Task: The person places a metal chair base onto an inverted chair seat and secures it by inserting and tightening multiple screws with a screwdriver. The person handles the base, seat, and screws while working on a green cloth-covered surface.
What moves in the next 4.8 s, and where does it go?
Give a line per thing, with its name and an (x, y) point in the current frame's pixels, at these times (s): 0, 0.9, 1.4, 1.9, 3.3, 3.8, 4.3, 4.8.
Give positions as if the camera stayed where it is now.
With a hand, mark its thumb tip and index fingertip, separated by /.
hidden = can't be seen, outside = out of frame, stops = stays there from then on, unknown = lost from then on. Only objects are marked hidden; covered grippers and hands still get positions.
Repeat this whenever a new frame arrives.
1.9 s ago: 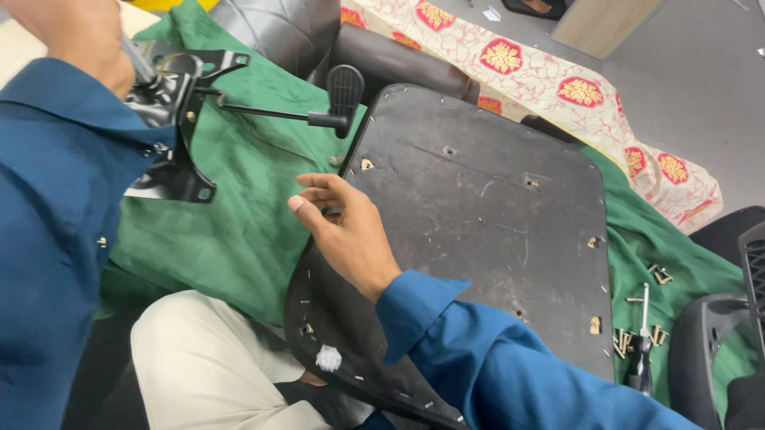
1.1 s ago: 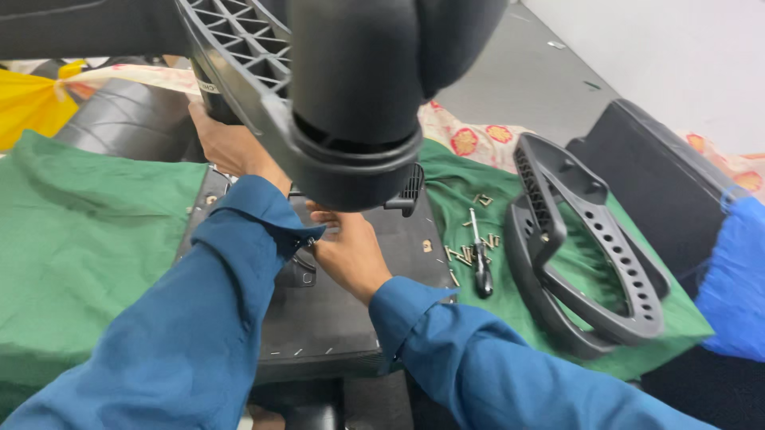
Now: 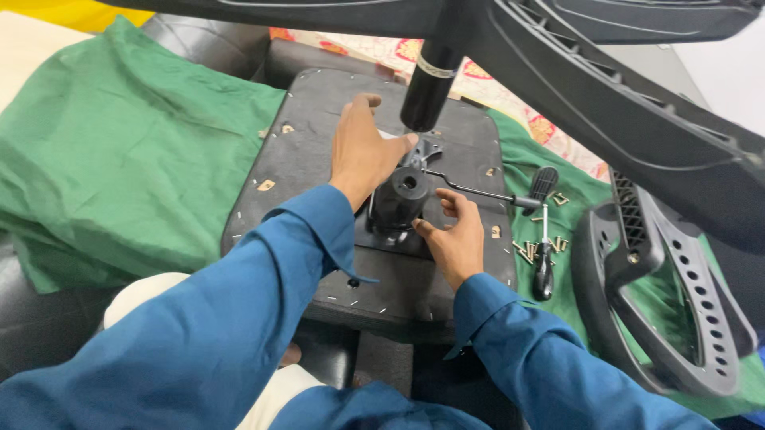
chair base with metal mounting plate and gas lift: (406, 177) (401, 164) (401, 158) (402, 154) (398, 147) stops
left hand: (411, 138)/(374, 99) (377, 202)/(362, 182) (377, 191)/(360, 185) (377, 213)/(354, 190) (336, 207)/(333, 190) stops
right hand: (416, 225)/(438, 192) (391, 218)/(407, 201) (393, 209)/(409, 190) (400, 208)/(426, 176) (427, 230)/(436, 206) stops

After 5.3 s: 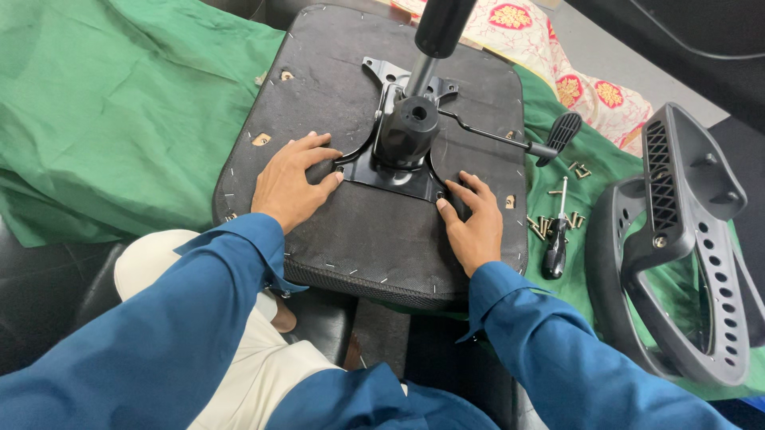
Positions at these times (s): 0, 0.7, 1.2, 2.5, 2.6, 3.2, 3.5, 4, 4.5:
black-handled screwdriver: (558, 233) (558, 233) (558, 233) (558, 233) (558, 233) (597, 223) (644, 192) (644, 194) (616, 190)
brass screw: hidden hidden (532, 238) (436, 193) stops
left hand: (337, 175)/(337, 157) (333, 175)/(333, 157) (334, 176)/(334, 157) (330, 177)/(330, 158) (329, 176)/(328, 159) (338, 175)/(324, 143) (427, 203)/(418, 193) (442, 203)/(437, 195) (437, 203)/(435, 194)
right hand: (440, 203)/(447, 182) (531, 234)/(541, 223) (521, 243)/(527, 233) (475, 201)/(487, 189) (516, 213)/(529, 202) (578, 238)/(592, 235) (589, 204)/(616, 199) (544, 153)/(595, 123) (504, 147)/(556, 102)

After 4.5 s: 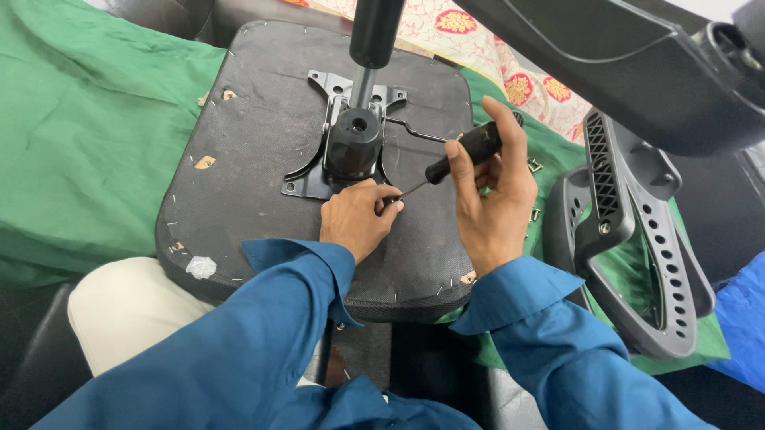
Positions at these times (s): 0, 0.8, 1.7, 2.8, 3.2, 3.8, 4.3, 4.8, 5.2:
black-handled screwdriver: (447, 165) (448, 149) (445, 140) (436, 142) (439, 145) (438, 145) (433, 145) (435, 139) (430, 133)
right hand: (450, 146)/(492, 101) (458, 123)/(473, 79) (455, 109)/(462, 73) (456, 110)/(462, 71) (449, 110)/(460, 78) (464, 110)/(466, 74) (455, 109)/(461, 71) (453, 111)/(464, 72) (460, 110)/(471, 72)

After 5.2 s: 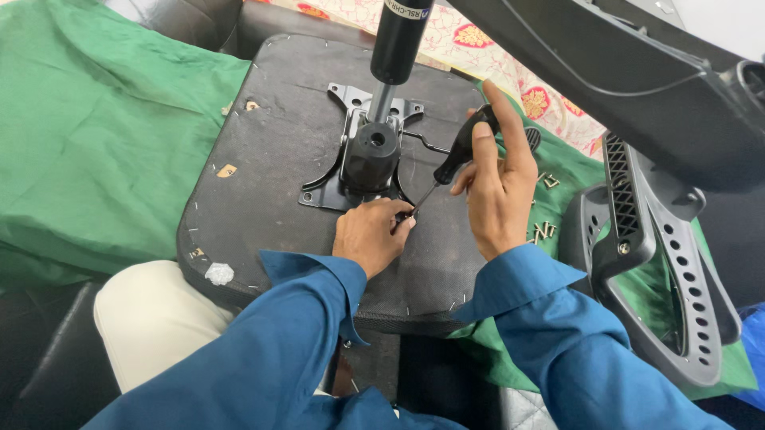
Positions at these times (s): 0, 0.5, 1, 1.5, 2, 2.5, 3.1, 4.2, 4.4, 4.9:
black-handled screwdriver: (453, 164) (452, 164) (451, 164) (451, 163) (451, 164) (455, 170) (520, 203) (465, 213) stops
left hand: (412, 221)/(409, 209) (411, 221)/(408, 208) (411, 220)/(408, 209) (412, 219)/(409, 207) (411, 220)/(408, 210) (410, 220)/(408, 208) (411, 220)/(408, 206) (317, 207)/(301, 192) (309, 210)/(291, 191) (315, 202)/(309, 185)
right hand: (476, 130)/(487, 93) (479, 133)/(487, 99) (470, 139)/(492, 101) (468, 124)/(482, 94) (466, 122)/(484, 90) (458, 134)/(486, 114) (548, 203)/(570, 213) (507, 218)/(512, 209) (517, 206)/(515, 197) (463, 164)/(469, 156)

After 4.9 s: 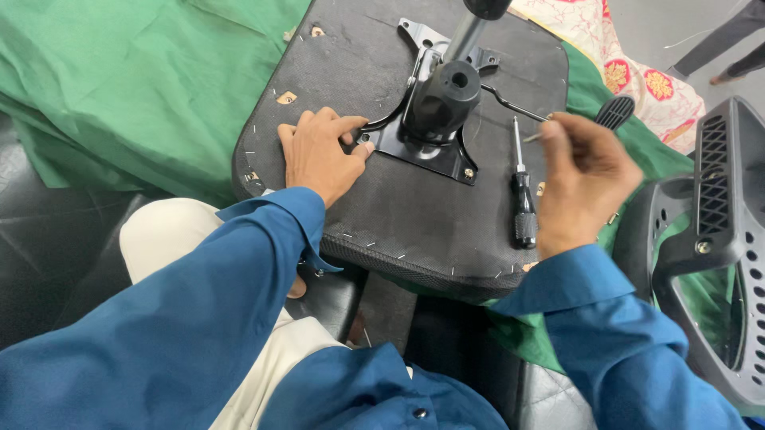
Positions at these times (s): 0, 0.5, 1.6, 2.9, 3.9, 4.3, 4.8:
black-handled screwdriver: (521, 191) (521, 191) (538, 167) (418, 76) (394, 67) (398, 64) (400, 59)
brass screw: (533, 136) (366, 131) stops
right hand: (547, 131)/(556, 124) (374, 132)/(373, 117) (541, 178)/(569, 164) (418, 38)/(454, 3) (416, 26)/outside (411, 13)/outside outside

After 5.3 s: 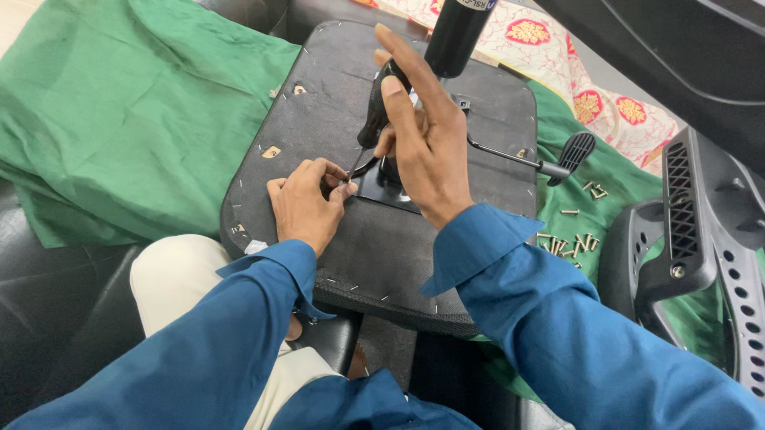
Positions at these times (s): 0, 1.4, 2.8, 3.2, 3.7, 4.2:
right hand: (382, 87)/(382, 39) (369, 91)/(381, 50) (380, 87)/(386, 50) (400, 90)/(403, 45) (375, 79)/(374, 39) (371, 84)/(370, 39)

